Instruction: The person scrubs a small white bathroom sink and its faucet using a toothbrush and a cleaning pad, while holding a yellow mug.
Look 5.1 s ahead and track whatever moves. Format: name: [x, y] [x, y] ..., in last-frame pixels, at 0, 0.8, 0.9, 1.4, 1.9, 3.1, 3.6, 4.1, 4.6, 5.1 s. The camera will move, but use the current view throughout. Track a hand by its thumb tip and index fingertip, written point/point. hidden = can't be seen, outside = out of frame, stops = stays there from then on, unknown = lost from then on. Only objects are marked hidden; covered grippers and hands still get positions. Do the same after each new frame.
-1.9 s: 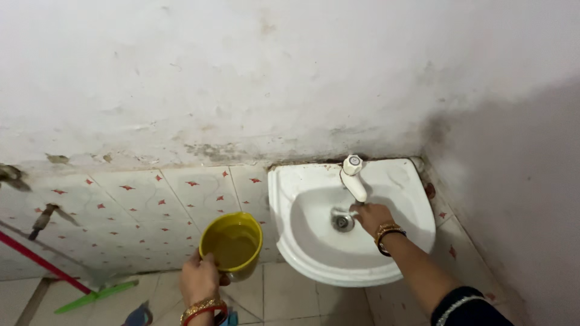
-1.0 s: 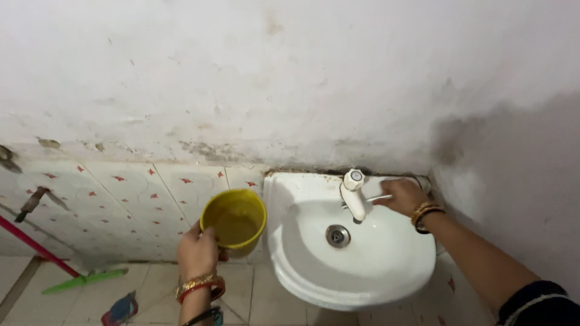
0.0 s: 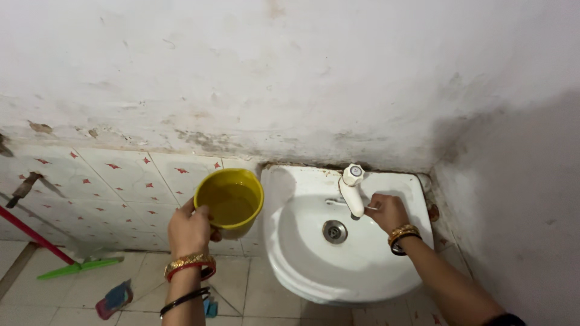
yellow plastic mug: [229, 202] [238, 201] [240, 199] [245, 201] [260, 201] [260, 220] [253, 237] [258, 237] [269, 236] [272, 237]
white toothbrush: [359, 205] [365, 205] [367, 213] [370, 211] [393, 204] [414, 224] [395, 213] [392, 211] [354, 284] [389, 271]
left hand: [204, 207]/[205, 195] [212, 204]/[213, 192] [213, 203]/[215, 190] [220, 204]/[222, 192] [234, 201]/[235, 189] [231, 221]/[232, 207] [223, 240]/[225, 222] [230, 236]/[232, 221] [242, 238]/[245, 220] [245, 241]/[249, 223]
right hand: [364, 211]/[374, 210] [366, 211]/[377, 213] [364, 215]/[381, 214] [368, 214]/[382, 214] [391, 210]/[398, 202] [420, 235]/[417, 235] [406, 216]/[402, 215] [403, 218]/[401, 218] [366, 287]/[355, 281] [399, 282]/[394, 281]

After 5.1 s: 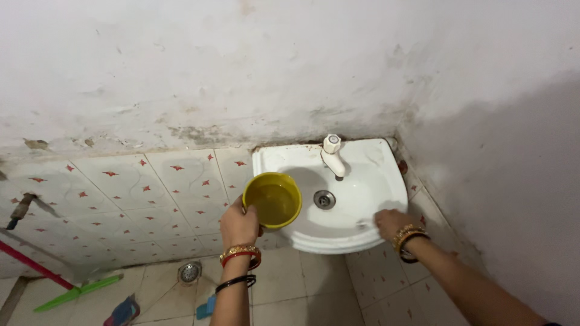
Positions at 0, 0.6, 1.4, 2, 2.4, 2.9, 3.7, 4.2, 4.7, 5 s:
yellow plastic mug: [272, 201] [272, 203] [280, 205] [281, 207] [281, 204] [283, 207] [271, 207] stops
white toothbrush: [374, 222] [380, 219] [396, 205] [386, 220] [385, 211] [356, 235] [371, 213] [350, 210] [375, 224] [369, 238]
left hand: [250, 207]/[250, 194] [250, 208]/[252, 203] [259, 205]/[255, 198] [259, 206]/[257, 198] [260, 204]/[257, 203] [261, 208]/[256, 201] [250, 208]/[245, 202] [248, 208]/[244, 206] [248, 205]/[244, 203] [251, 201]/[248, 194]
right hand: [383, 228]/[379, 230] [388, 221]/[388, 225] [408, 216]/[398, 207] [390, 228]/[390, 223] [384, 212]/[385, 220] [370, 232]/[368, 232] [376, 216]/[375, 216] [355, 217]/[351, 218] [380, 222]/[366, 226] [378, 247]/[371, 246]

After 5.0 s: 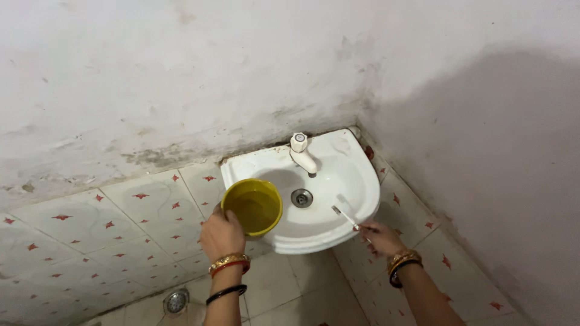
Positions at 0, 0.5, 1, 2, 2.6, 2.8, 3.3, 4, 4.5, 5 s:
yellow plastic mug: [252, 208] [246, 190] stops
white toothbrush: [352, 223] [331, 207] [315, 195] [314, 192] [300, 208] [313, 192] [328, 173] [342, 171] [312, 168] [331, 171]
left hand: [229, 211]/[224, 204] [223, 191]/[220, 192] [222, 190]/[215, 186] stops
right hand: [361, 229]/[355, 230] [335, 214]/[331, 207] [323, 200]/[317, 197] [321, 192]/[316, 192] [310, 207]/[303, 204] [314, 197]/[310, 193] [334, 173]/[331, 168] [345, 164]/[347, 164] [319, 168]/[320, 164] [333, 156]/[332, 155]

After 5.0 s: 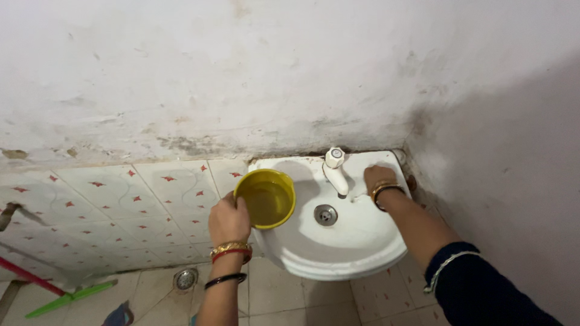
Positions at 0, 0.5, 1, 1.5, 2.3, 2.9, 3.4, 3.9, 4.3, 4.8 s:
yellow plastic mug: [265, 199] [264, 197] [264, 198] [263, 199] [263, 199] [263, 201] [263, 202] [260, 201] [226, 220] [205, 233]
white toothbrush: [362, 195] [371, 185] [391, 211] [393, 226] [396, 214] [388, 233] [378, 237] [364, 241] [333, 255] [382, 237]
left hand: [240, 196]/[239, 193] [240, 195]/[239, 193] [241, 195]/[239, 192] [239, 196]/[237, 193] [240, 196]/[237, 195] [239, 198]/[238, 196] [239, 199]/[237, 196] [235, 199]/[232, 193] [198, 223]/[196, 214] [176, 239]/[175, 228]
right hand: [368, 179]/[367, 178] [379, 182]/[379, 180] [400, 208]/[397, 206] [404, 208]/[403, 206] [409, 214]/[403, 213] [401, 224]/[394, 222] [394, 217]/[391, 219] [378, 237]/[375, 234] [351, 251]/[343, 247] [389, 249]/[391, 238]

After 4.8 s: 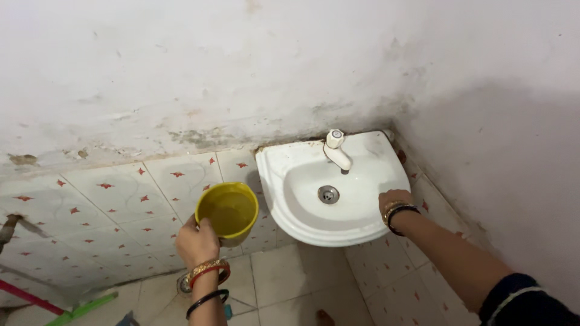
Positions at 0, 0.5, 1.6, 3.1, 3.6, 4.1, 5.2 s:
yellow plastic mug: [227, 214] [223, 220] [225, 222] [258, 230] [258, 218] [259, 187] [272, 140]
white toothbrush: [383, 208] [351, 225] [379, 204] [331, 215] [318, 160] [290, 170] [314, 172]
left hand: [203, 220]/[198, 212] [199, 225]/[193, 221] [201, 227]/[193, 216] [239, 240]/[222, 230] [237, 225]/[219, 216] [238, 188]/[225, 179] [250, 132]/[242, 123]
right hand: [391, 218]/[392, 209] [360, 223]/[359, 225] [384, 213]/[385, 210] [339, 220]/[331, 216] [321, 176]/[316, 160] [301, 173]/[296, 160] [309, 168]/[306, 182]

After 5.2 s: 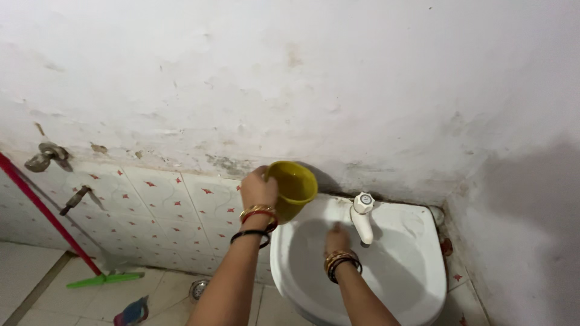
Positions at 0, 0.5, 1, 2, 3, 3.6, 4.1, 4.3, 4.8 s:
yellow plastic mug: [289, 188] [239, 222] [229, 237] [227, 241] [219, 243] [225, 231] stops
white toothbrush: [336, 228] [344, 218] [327, 215] [300, 207] [325, 198] [316, 211] [304, 219] [341, 217] [335, 214]
left hand: [270, 176]/[266, 165] [215, 219]/[209, 206] [206, 241]/[196, 228] [203, 245]/[195, 232] [196, 246]/[189, 235] [203, 234]/[195, 221] [210, 235]/[203, 222] stops
right hand: [331, 223]/[325, 236] [338, 221]/[331, 236] [325, 223]/[326, 226] [306, 216]/[301, 210] [321, 211]/[321, 200] [319, 218]/[320, 207] [318, 231]/[316, 223] [329, 228]/[333, 220] [327, 225]/[328, 214]

